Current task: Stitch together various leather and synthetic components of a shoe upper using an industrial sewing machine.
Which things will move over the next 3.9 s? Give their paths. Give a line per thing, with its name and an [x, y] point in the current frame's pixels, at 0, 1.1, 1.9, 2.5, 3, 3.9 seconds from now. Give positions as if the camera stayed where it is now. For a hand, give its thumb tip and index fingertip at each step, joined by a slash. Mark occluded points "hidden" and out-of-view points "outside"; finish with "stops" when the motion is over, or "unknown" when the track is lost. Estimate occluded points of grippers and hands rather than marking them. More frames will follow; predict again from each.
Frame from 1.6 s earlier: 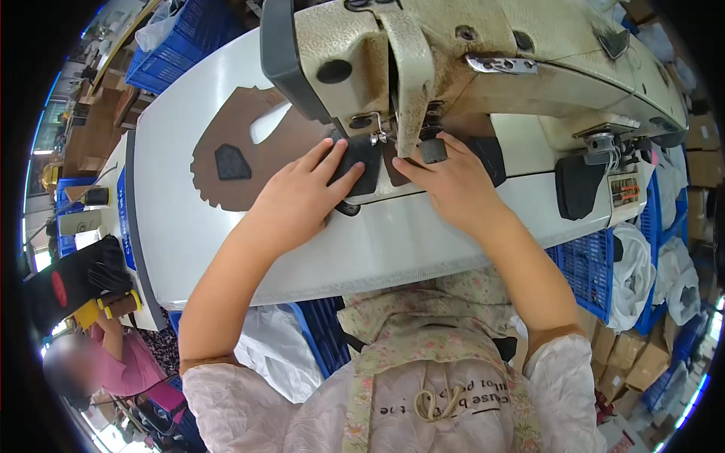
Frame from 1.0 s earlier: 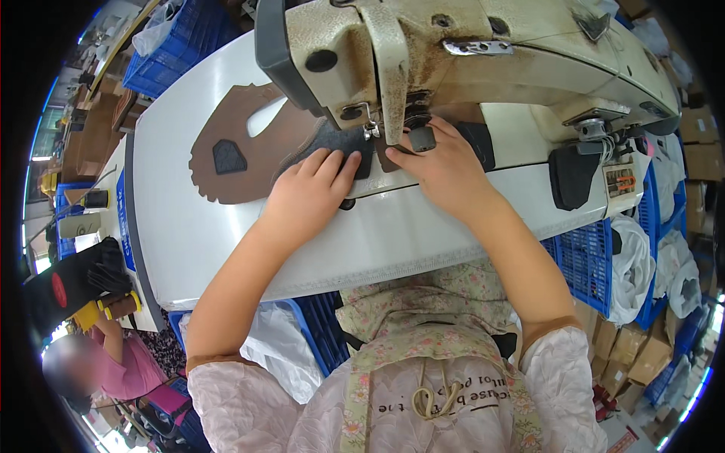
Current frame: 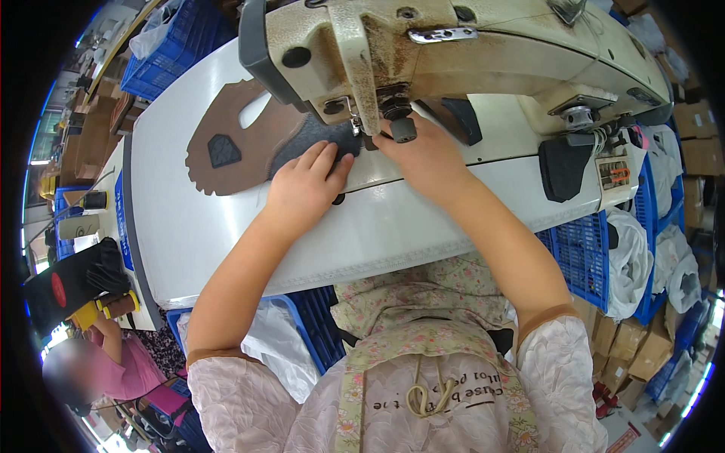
brown leather shoe upper: [297, 122] [295, 119] [300, 114] [298, 112] [273, 117] [264, 123]
left hand: [331, 177]/[350, 155] [331, 166]/[351, 146] [339, 163]/[353, 144] [340, 156]/[353, 139] [336, 143]/[341, 126] [340, 130]/[339, 112]
right hand: [392, 152]/[388, 148] [395, 147]/[381, 138] [380, 132]/[397, 131] [379, 132]/[396, 130] [376, 134]/[398, 131] [370, 134]/[394, 128]

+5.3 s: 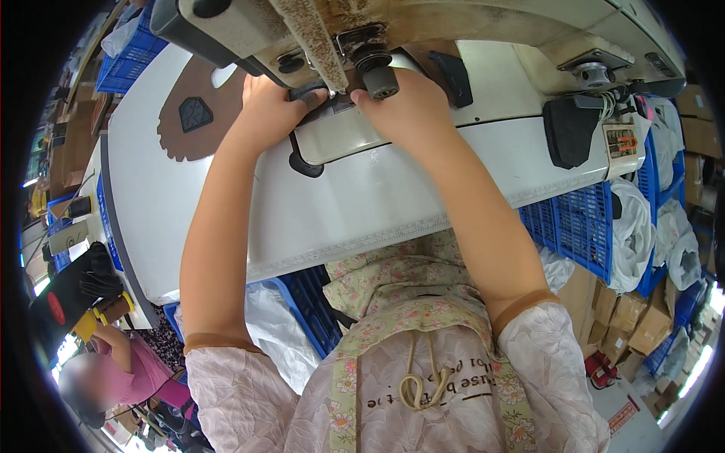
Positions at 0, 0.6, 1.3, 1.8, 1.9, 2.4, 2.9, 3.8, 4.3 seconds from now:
brown leather shoe upper: [231, 100] [229, 98] [230, 98] [229, 95] [229, 96] [230, 94] [228, 93] [215, 102] [214, 102]
orange thread snips: [622, 142] [622, 142] [622, 142] [622, 142] [622, 142] [622, 142] [622, 142] [622, 142] [607, 139]
gray sewing machine handwheel: hidden hidden hidden hidden hidden [677, 86] [656, 77] [672, 92] [672, 92]
left hand: [320, 94]/[315, 75] [320, 84]/[319, 71] [316, 91]/[319, 76] [316, 89]/[319, 69] [316, 87]/[319, 67] [317, 84]/[315, 66] [309, 83]/[304, 60] [291, 88]/[293, 72] [300, 80]/[290, 64]
right hand: [353, 99]/[375, 96] [351, 85]/[373, 84] [358, 85]/[377, 82] [358, 88]/[379, 83] [357, 87]/[379, 81] [367, 84]/[377, 85] unknown

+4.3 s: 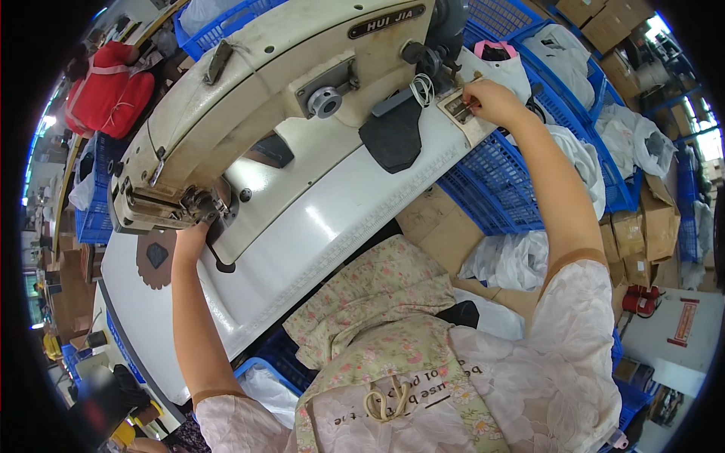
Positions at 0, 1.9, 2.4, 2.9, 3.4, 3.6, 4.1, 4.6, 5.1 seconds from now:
brown leather shoe upper: [167, 242] [161, 246] [160, 244] [160, 243] [158, 246] [159, 251] [154, 289] [152, 296] [147, 281]
orange thread snips: [464, 109] [238, 269] [219, 243] [215, 245] [330, 197] [452, 105] [467, 102] stops
left hand: [213, 209]/[205, 199] [197, 249]/[185, 241] [195, 251]/[186, 242] [193, 251]/[186, 244] [188, 259]/[180, 250] [187, 256]/[176, 249] [181, 261]/[171, 255] [182, 265]/[170, 258] [175, 272]/[171, 257]
right hand: [475, 110]/[473, 105] [218, 246]/[223, 260] [214, 222]/[204, 236] [206, 220]/[201, 234] [330, 209]/[330, 200] [453, 100]/[446, 91] [472, 41]/[472, 33] [435, 38]/[442, 21] [530, 47]/[542, 56]

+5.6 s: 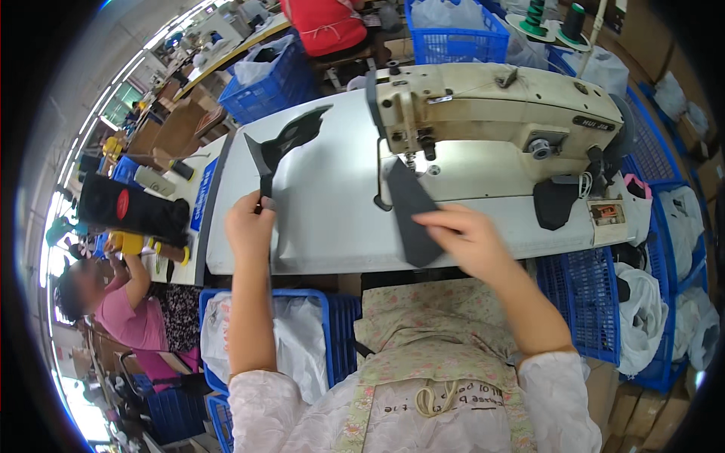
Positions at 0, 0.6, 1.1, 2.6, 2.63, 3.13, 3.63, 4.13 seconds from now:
brown leather shoe upper: [270, 153] [323, 226] [430, 276] [436, 275] stops
black synthetic panel: [413, 213] [385, 240] hidden [428, 204] stops
left hand: [266, 203]/[263, 197] [394, 251]/[363, 204] [384, 216]/[382, 186] [409, 214]/[415, 191] stops
right hand: [432, 233]/[421, 219] [339, 186]/[341, 197] [437, 212]/[450, 226] [430, 227]/[431, 213] stops

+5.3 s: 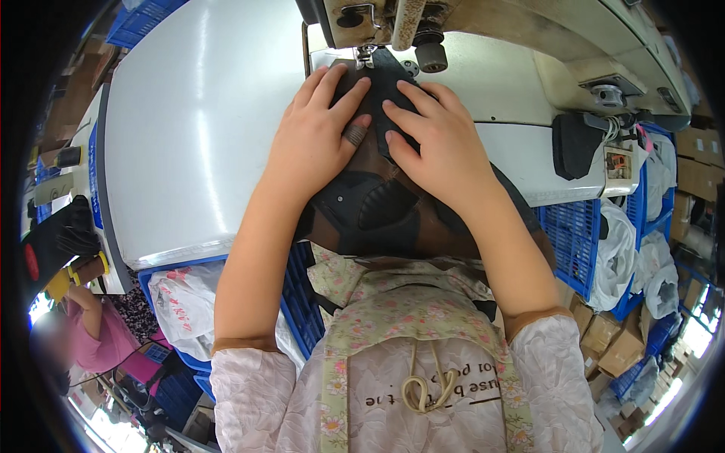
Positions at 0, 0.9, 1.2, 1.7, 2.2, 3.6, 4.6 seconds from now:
brown leather shoe upper: [402, 206] [401, 203] [402, 204] [401, 203] [401, 203] [404, 203] [407, 190]
left hand: [361, 117]/[368, 81] [365, 121]/[363, 82] [364, 119]/[362, 82] [364, 118]/[363, 80] [365, 117]/[362, 79] [314, 245]/[340, 148] [289, 206]/[339, 144]

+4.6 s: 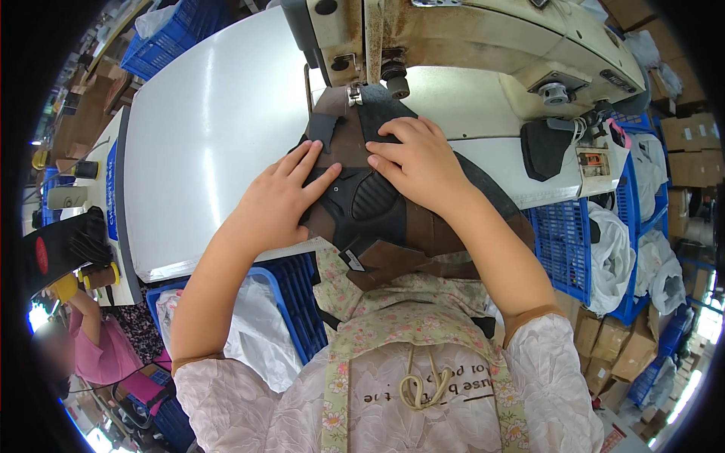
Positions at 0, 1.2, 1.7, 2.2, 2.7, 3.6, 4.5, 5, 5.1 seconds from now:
brown leather shoe upper: [397, 204] [390, 176] [385, 170] [383, 162] [382, 152] [334, 155] [321, 156] [308, 155] [306, 154]
black synthetic panel: [382, 113] [376, 98] [373, 97] [374, 94] [385, 90] [407, 82] [407, 75] stops
left hand: [296, 221]/[337, 167] [293, 185]/[331, 133] [288, 167]/[325, 118] [284, 154]/[321, 109] [286, 167]/[303, 125] [272, 110]/[286, 83] [380, 160]/[366, 116] [365, 166]/[364, 138] [363, 165]/[362, 141]
right hand: [375, 163]/[375, 152] [371, 134]/[373, 126] [372, 128]/[376, 113] [368, 116]/[370, 102] [381, 109]/[382, 98] [367, 137]/[369, 111] [377, 114]/[365, 108] stops

